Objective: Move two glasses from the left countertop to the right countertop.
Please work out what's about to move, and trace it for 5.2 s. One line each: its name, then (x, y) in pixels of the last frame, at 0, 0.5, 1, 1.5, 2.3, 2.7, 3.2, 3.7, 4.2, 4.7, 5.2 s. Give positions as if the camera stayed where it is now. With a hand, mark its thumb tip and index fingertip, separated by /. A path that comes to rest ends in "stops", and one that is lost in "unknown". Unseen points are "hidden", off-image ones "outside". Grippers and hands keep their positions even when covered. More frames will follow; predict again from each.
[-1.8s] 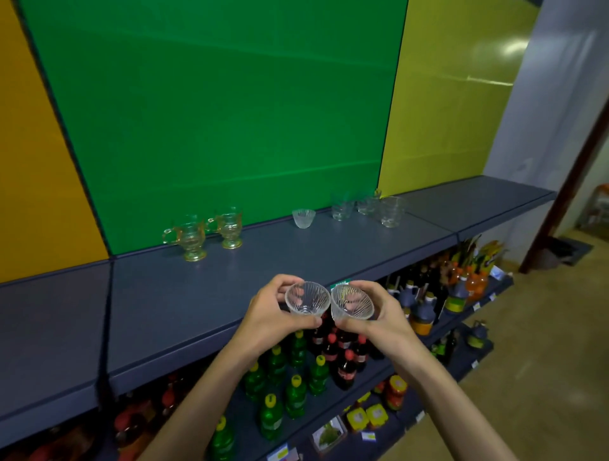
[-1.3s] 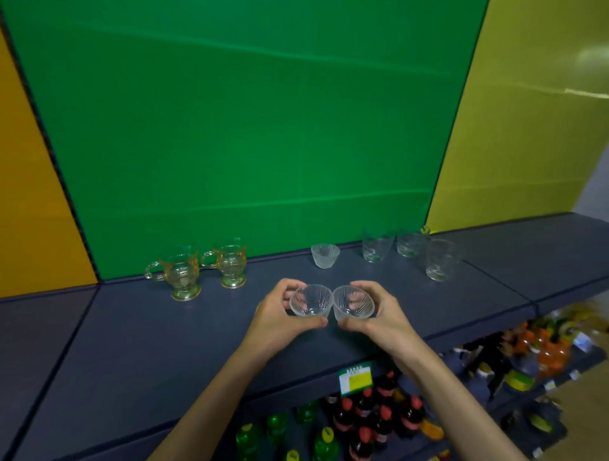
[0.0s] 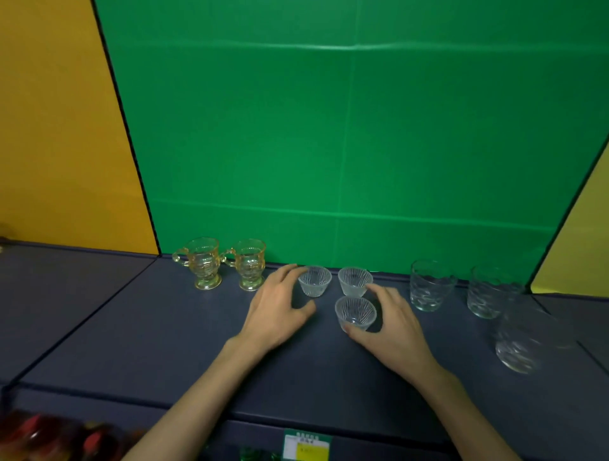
left hand: (313, 301)/(306, 265) (243, 313)/(237, 275) outside/(3, 321) outside outside outside outside outside outside outside outside
right hand: (344, 323)/(364, 284) (257, 310)/(258, 284) (23, 352)/(37, 325) outside outside outside outside outside outside outside outside

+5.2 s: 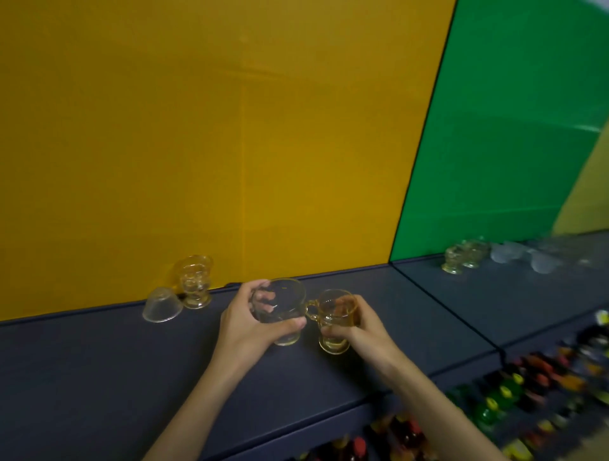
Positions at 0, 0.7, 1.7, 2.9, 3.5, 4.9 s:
clear glass tumbler: (281, 311) (501, 330) (521, 276) (562, 241) (574, 252) hidden
amber footed glass mug: (336, 320) (581, 369) (568, 290) (532, 267) stops
left hand: (303, 322)/(273, 282) (553, 347)/(496, 301) (558, 279)/(515, 257) (600, 244)/(553, 225) (604, 254)/(566, 236) (603, 316)/(567, 298)
right hand: (321, 331)/(332, 305) (574, 377)/(580, 355) (569, 294)/(572, 279) (573, 249)/(557, 240) outside (599, 294)/(575, 283)

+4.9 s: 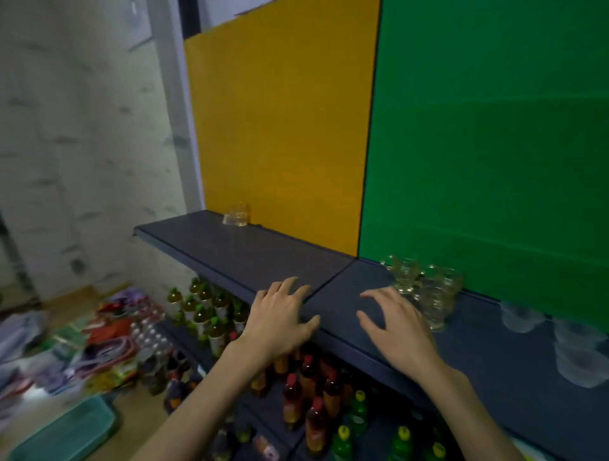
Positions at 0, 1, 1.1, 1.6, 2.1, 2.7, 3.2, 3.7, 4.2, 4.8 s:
small ribbed glass cup: (228, 220) (228, 220) (228, 220) (228, 220) (228, 220) (228, 220) (226, 220) (216, 196) (225, 206) (230, 238)
amber footed glass mug: (242, 214) (242, 214) (242, 214) (242, 214) (242, 214) (242, 214) (240, 214) (241, 217) (235, 223) (227, 277)
left hand: (322, 312)/(312, 280) (142, 250)/(145, 231) (149, 243)/(153, 226) (187, 222)/(193, 210) (215, 219)/(221, 208) (226, 219)/(232, 211) (224, 224)/(229, 213) (216, 201)/(219, 189) (221, 211)/(232, 199) (221, 252)/(244, 228)
right hand: (358, 308)/(360, 291) (177, 248)/(187, 239) (183, 241)/(192, 234) (214, 226)/(223, 221) (231, 220)/(241, 217) (235, 212)/(250, 210) (231, 214)/(249, 209) (232, 215)/(245, 212) (226, 216)/(243, 218) (217, 262)/(241, 269)

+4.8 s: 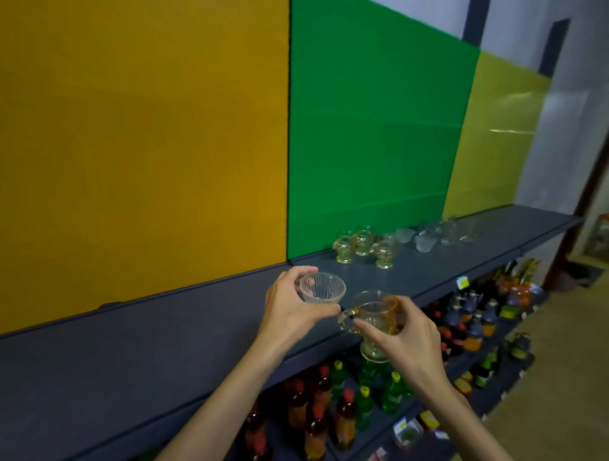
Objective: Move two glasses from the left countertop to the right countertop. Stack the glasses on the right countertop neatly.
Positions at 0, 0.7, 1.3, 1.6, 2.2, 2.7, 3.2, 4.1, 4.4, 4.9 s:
small ribbed glass cup: (321, 290) (442, 272) (420, 254) (412, 247) stops
amber footed glass mug: (375, 324) (502, 309) (478, 247) (466, 237) (440, 226) (375, 242) (357, 260) (351, 262) stops
left hand: (340, 309)/(319, 270) (467, 283)/(433, 260) (434, 257)/(406, 243) (425, 250)/(401, 240) (414, 227)/(398, 216) (354, 252)/(333, 240) (340, 265)/(320, 253) (414, 236)/(395, 224) (467, 235)/(446, 224) (498, 228)/(476, 218)
right hand: (355, 320)/(381, 302) (490, 304)/(504, 292) (470, 244)/(483, 237) (462, 234)/(470, 228) (440, 222)/(444, 215) (374, 237)/(380, 227) (353, 256)/(362, 246) (415, 237)/(411, 229) (470, 236)/(464, 227) (506, 228)/(498, 221)

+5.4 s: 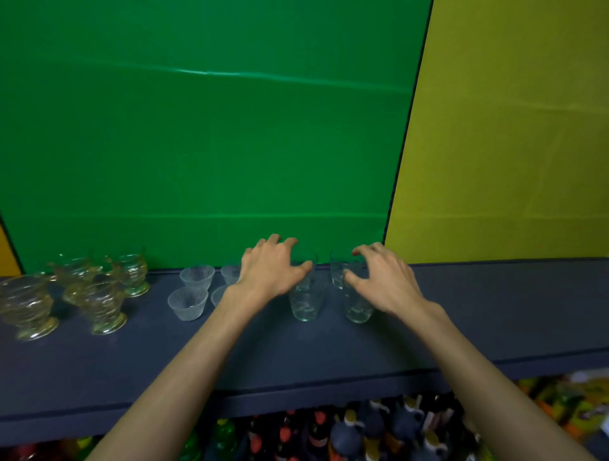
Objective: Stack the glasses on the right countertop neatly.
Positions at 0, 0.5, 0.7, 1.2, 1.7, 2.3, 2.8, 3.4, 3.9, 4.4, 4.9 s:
clear glass tumbler: (306, 298) (306, 298) (306, 298) (306, 298) (306, 298) (306, 298) (308, 304) (322, 315) stops
clear glass tumbler: (303, 270) (303, 270) (303, 266) (305, 250) (316, 255) (313, 284) (309, 287) (322, 298) stops
clear glass tumbler: (344, 270) (344, 270) (343, 267) (347, 251) (365, 255) (363, 283) (361, 286) (363, 295) stops
clear glass tumbler: (360, 301) (360, 301) (360, 301) (360, 301) (360, 301) (360, 301) (359, 304) (362, 314) stops
left hand: (311, 262)/(293, 240) (317, 261)/(294, 242) (321, 263)/(297, 242) (323, 249)/(298, 225) (338, 246)/(308, 221) (334, 278)/(305, 255) (335, 297)/(294, 268) (348, 311)/(306, 274) (347, 305)/(301, 264) (244, 284)/(223, 269) (204, 274)/(193, 257)
right hand: (344, 269)/(355, 250) (332, 259)/(344, 237) (331, 261)/(347, 237) (337, 250)/(354, 226) (354, 245)/(367, 218) (351, 281)/(363, 254) (348, 302)/(368, 263) (352, 313)/(370, 272) (359, 294)/(367, 262) (299, 266)/(301, 240) (219, 271)/(230, 249)

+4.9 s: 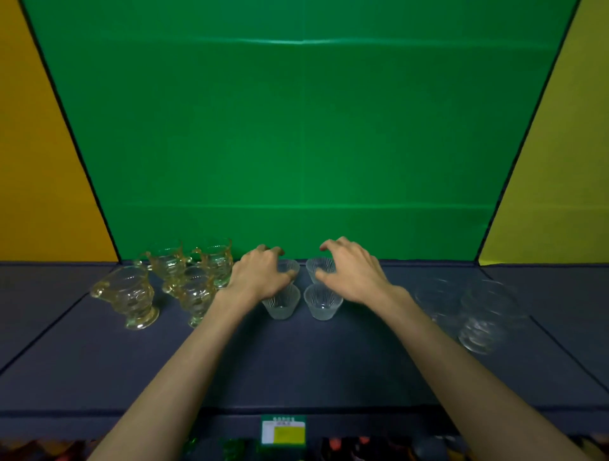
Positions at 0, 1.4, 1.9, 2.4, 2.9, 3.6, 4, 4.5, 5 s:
small ribbed glass cup: (287, 270) (278, 280) (278, 293) (279, 313) (284, 329) (271, 329) stops
small ribbed glass cup: (324, 301) (324, 301) (320, 302) (330, 321) (334, 333) (342, 337) stops
small ribbed glass cup: (321, 270) (322, 283) (319, 292) (329, 312) (333, 324) (341, 326) stops
small ribbed glass cup: (282, 302) (282, 302) (278, 302) (280, 323) (285, 341) (276, 344) stops
amber footed glass mug: (195, 294) (195, 294) (195, 294) (195, 294) (195, 294) (195, 294) (195, 294) (197, 297) (189, 307)
left hand: (296, 271)/(280, 251) (291, 284)/(270, 260) (294, 306)/(275, 278) (294, 332)/(265, 292) (304, 353)/(271, 300) (175, 327)/(155, 284) (114, 303)/(99, 262) (125, 314)/(122, 281) (126, 326)/(116, 297)
right hand: (315, 270)/(323, 245) (307, 292)/(325, 260) (300, 310)/(324, 274) (311, 336)/(332, 298) (318, 350)/(340, 301) (235, 325)/(254, 279) (177, 308)/(210, 265) (167, 302)/(208, 276) (158, 312)/(195, 289)

